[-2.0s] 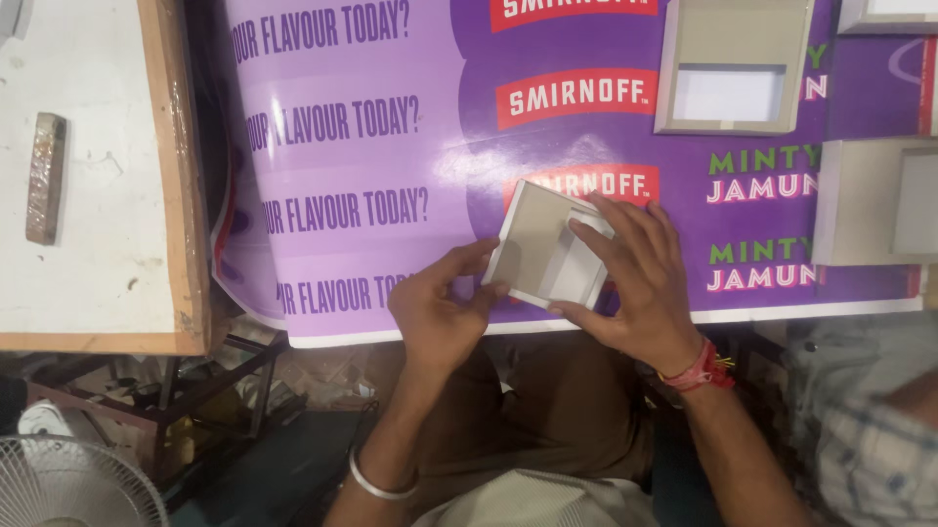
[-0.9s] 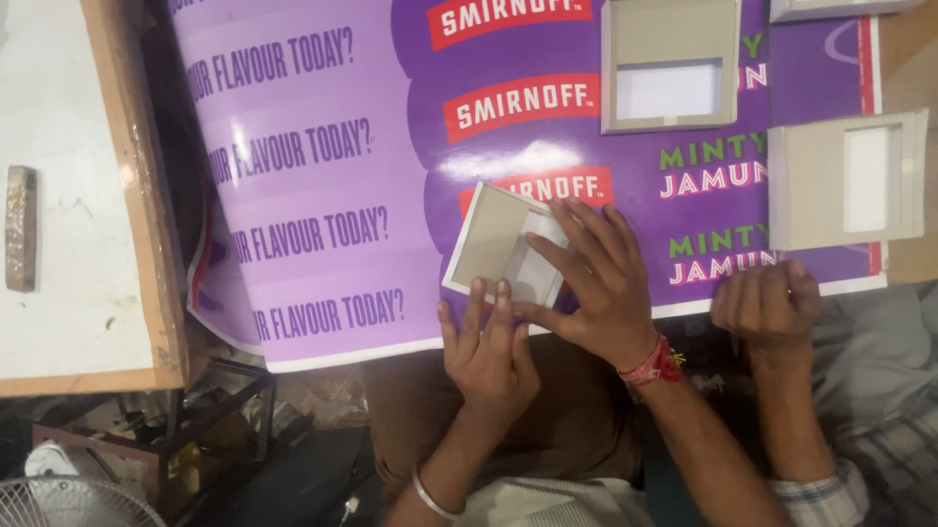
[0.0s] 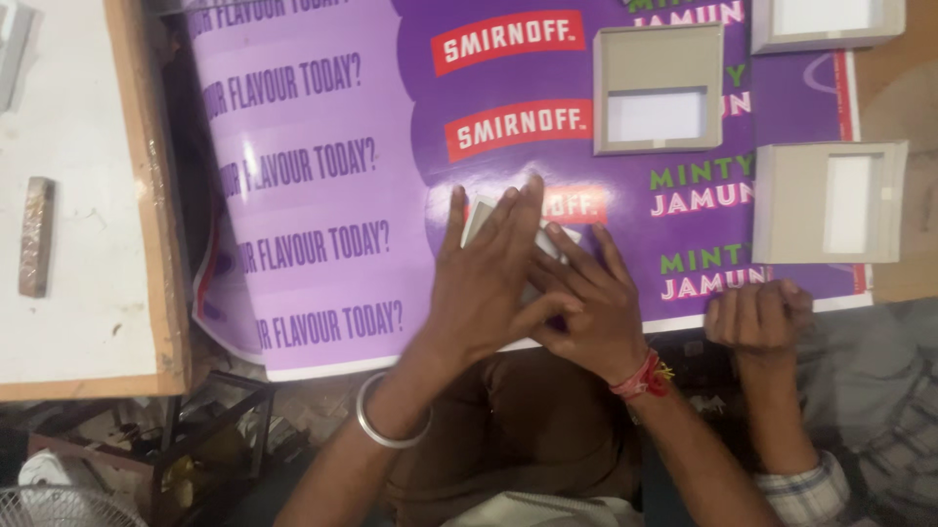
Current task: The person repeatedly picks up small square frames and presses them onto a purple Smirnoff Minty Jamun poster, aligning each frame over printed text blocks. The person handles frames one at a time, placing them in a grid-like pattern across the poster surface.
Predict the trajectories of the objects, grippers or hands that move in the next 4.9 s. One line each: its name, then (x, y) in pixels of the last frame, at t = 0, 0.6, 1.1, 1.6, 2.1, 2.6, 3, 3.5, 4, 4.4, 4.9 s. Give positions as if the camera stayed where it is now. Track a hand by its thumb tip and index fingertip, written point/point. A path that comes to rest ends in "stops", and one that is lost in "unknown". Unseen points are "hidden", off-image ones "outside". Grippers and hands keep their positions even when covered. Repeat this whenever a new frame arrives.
small square cardboard box tray: (513, 261) (472, 292) (426, 306) (461, 318) (482, 313) (427, 363) (352, 353) (258, 323) (211, 415) stops
left hand: (581, 306)/(535, 191) (483, 215)/(466, 170) (474, 203)/(466, 181) (477, 206)/(476, 175) (495, 266)/(476, 196) (504, 263)/(478, 201) (510, 272)/(465, 187) (419, 300)/(363, 247) (401, 432)/(391, 432) (437, 432)/(434, 433) (423, 410)/(425, 414)
right hand: (517, 315)/(525, 269) (515, 321)/(524, 258) (507, 320)/(514, 260) (511, 321)/(514, 266) (511, 316)/(524, 266) (523, 313)/(534, 271) (531, 313)/(528, 268) (494, 316)/(482, 267) (644, 351)/(665, 335) (621, 369)/(633, 355) (605, 355)/(613, 343)

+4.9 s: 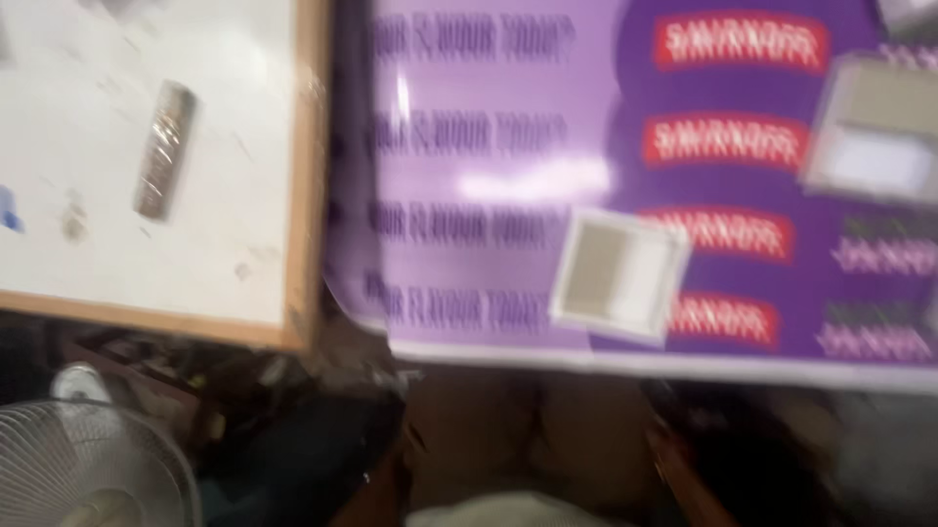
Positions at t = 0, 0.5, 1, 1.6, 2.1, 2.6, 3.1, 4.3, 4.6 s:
small square cardboard box tray: (620, 275) (620, 275) (574, 285) (565, 294) (613, 277) outside hidden hidden hidden
small square cardboard box tray: (879, 129) (879, 129) (879, 129) (879, 129) (879, 129) (860, 304) (846, 281) (836, 246) (825, 243)
left hand: (443, 433)/(441, 438) (411, 384)/(413, 382) (561, 332)/(529, 268) (551, 352)/(516, 293) (577, 266)/(572, 261) (621, 217)/(627, 160) (700, 335)/(668, 252) (599, 279)/(585, 255) (665, 272)/(638, 219)
right hand: (641, 427)/(648, 419) (715, 418)/(740, 403) (570, 340)/(582, 262) (552, 339)/(574, 262) (725, 299)/(800, 263) (713, 301)/(738, 251) (692, 289)/(693, 235) (676, 309)/(691, 280) (688, 259)/(709, 205)

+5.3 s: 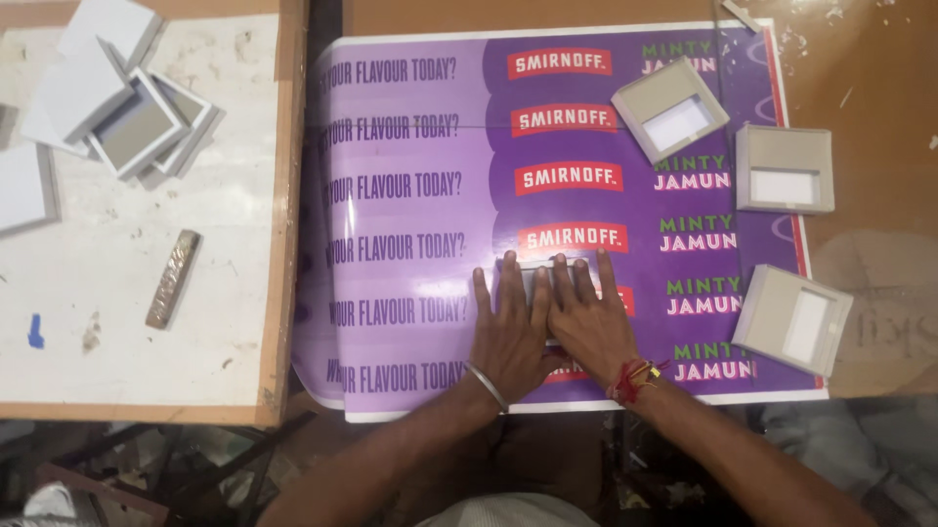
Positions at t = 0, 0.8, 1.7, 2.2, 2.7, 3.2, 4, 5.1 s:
small square cardboard box tray: (545, 300) (551, 320) (539, 318) (514, 328) (487, 343) (492, 348) (438, 137) (438, 137)
small square cardboard box tray: (670, 110) (670, 110) (670, 110) (670, 110) (670, 110) (670, 110) (630, 175) (585, 313)
left hand: (574, 360)/(542, 273) (514, 346)/(486, 306) (563, 360)/(527, 268) (485, 320)/(469, 292) (556, 397)/(488, 314) (513, 378)/(434, 325) (546, 355)/(513, 280) (555, 304)/(548, 293)
right hand: (554, 315)/(549, 271) (549, 312)/(561, 263) (545, 322)/(546, 281) (538, 359)/(548, 330) (503, 347)/(501, 295) (517, 341)/(514, 307) (601, 219)/(611, 203) (537, 355)/(554, 279)

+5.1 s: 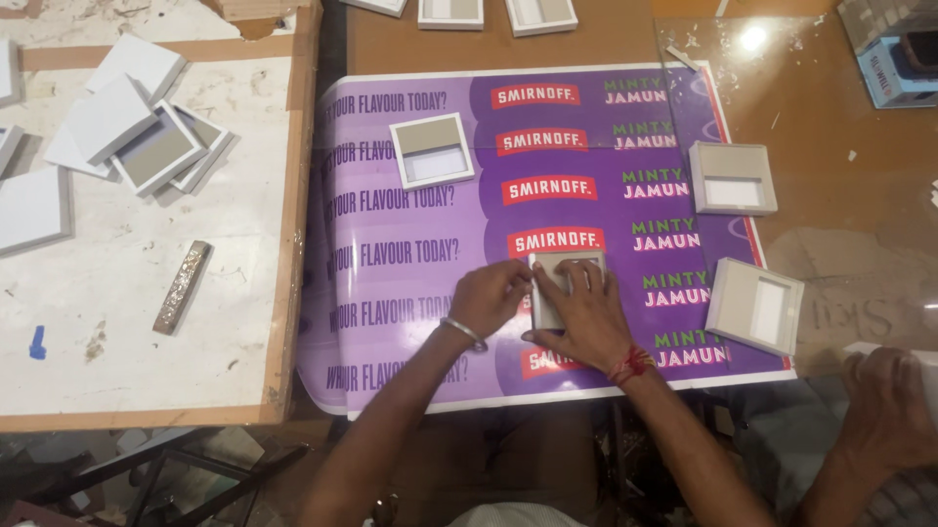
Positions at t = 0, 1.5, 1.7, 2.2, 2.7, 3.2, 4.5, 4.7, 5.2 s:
small square cardboard box tray: (567, 290) (549, 274) (547, 268) (534, 267) (539, 274) (551, 278) (567, 290) (572, 292) (562, 286)
left hand: (540, 287)/(534, 281) (533, 272)/(514, 238) (555, 299)/(513, 240) (554, 304)/(514, 242) (560, 297)/(496, 249) (512, 253)/(498, 249) (530, 315)/(520, 293) (509, 279)/(508, 270) (539, 256)/(536, 263)
right hand: (527, 341)/(539, 270) (553, 318)/(533, 255) (555, 314)/(533, 236) (550, 313)/(533, 244) (537, 322)/(547, 237) (528, 330)/(542, 244) (578, 306)/(566, 269) (582, 312)/(562, 266) (578, 304)/(571, 259)

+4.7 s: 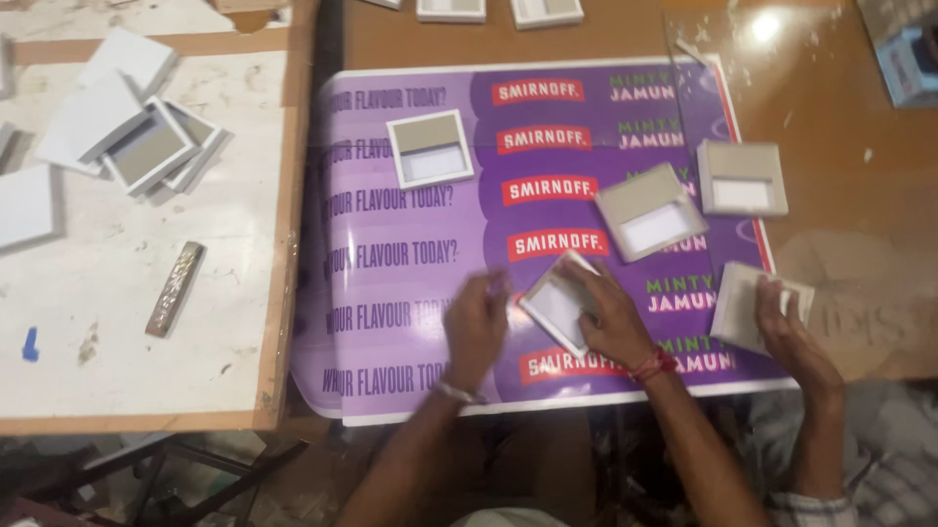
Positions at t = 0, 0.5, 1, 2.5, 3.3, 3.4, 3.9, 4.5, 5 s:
small square cardboard box tray: (569, 300) (555, 287) (553, 294) (482, 42) stops
small square cardboard box tray: (649, 212) (649, 212) (649, 212) (569, 270) (526, 328) (526, 323) (529, 315) (528, 318) (526, 310)
left hand: (505, 285)/(505, 275) (536, 260)/(534, 267) (535, 279)/(520, 281) (570, 304)/(519, 243) (561, 411)/(535, 315) (557, 401)/(530, 307) (492, 332)/(455, 271) (557, 355)/(508, 279) (557, 362)/(511, 297)
right hand: (581, 316)/(560, 270) (576, 308)/(569, 262) (572, 308)/(563, 265) (581, 262)/(575, 223) (555, 298)/(552, 277) (561, 297)/(562, 281) (538, 349)/(554, 304) (555, 368)/(508, 279) (547, 370)/(497, 288)

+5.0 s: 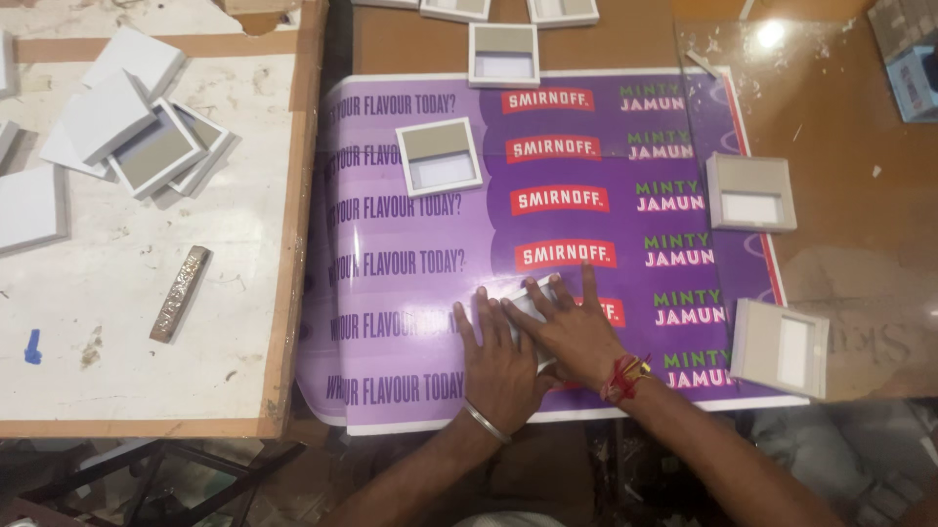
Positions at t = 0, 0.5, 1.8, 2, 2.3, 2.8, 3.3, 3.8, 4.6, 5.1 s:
small square cardboard box tray: (533, 322) (524, 344) (519, 327) (516, 331) (523, 349) (515, 354) (533, 367) (547, 369) (551, 382) (544, 384)
left hand: (562, 377)/(520, 309) (514, 371)/(495, 305) (511, 302)/(487, 299) (484, 360)/(472, 353) (505, 348)/(491, 324) (490, 386)/(471, 362) (528, 386)/(494, 329) (524, 381)/(495, 324) (528, 415)/(501, 374) (528, 335)/(513, 322)
right hand: (551, 383)/(506, 298) (521, 385)/(526, 299) (498, 393)/(535, 280) (492, 380)/(518, 283) (515, 324)/(527, 294) (525, 341)/(485, 310) (517, 335)/(506, 303) (532, 319)/(514, 317) (540, 336)/(526, 331) (542, 328)/(531, 330)

